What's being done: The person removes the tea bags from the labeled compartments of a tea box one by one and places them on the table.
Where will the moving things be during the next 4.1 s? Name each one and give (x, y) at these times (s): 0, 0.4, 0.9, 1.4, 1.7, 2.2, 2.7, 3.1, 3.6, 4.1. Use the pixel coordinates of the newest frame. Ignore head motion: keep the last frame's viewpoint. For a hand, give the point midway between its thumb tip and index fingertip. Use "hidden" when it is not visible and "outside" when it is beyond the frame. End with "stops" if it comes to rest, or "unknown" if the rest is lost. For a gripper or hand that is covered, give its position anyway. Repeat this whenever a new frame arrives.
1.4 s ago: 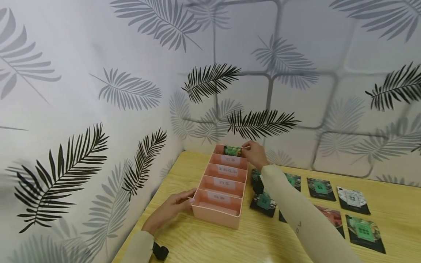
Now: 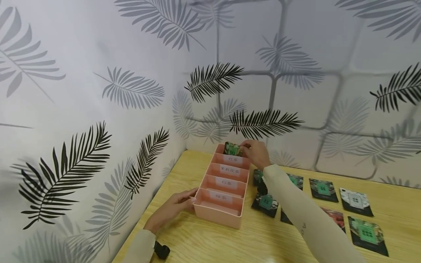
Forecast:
green and black tea bag packet: (232, 150) (237, 147) (243, 147) (249, 151) (254, 156) (265, 163) (272, 176) (272, 189) (270, 205) (268, 224)
right hand: (239, 146) (243, 141) (251, 141) (257, 145) (262, 149) (273, 155) (280, 166) (281, 178) (278, 191) (276, 207)

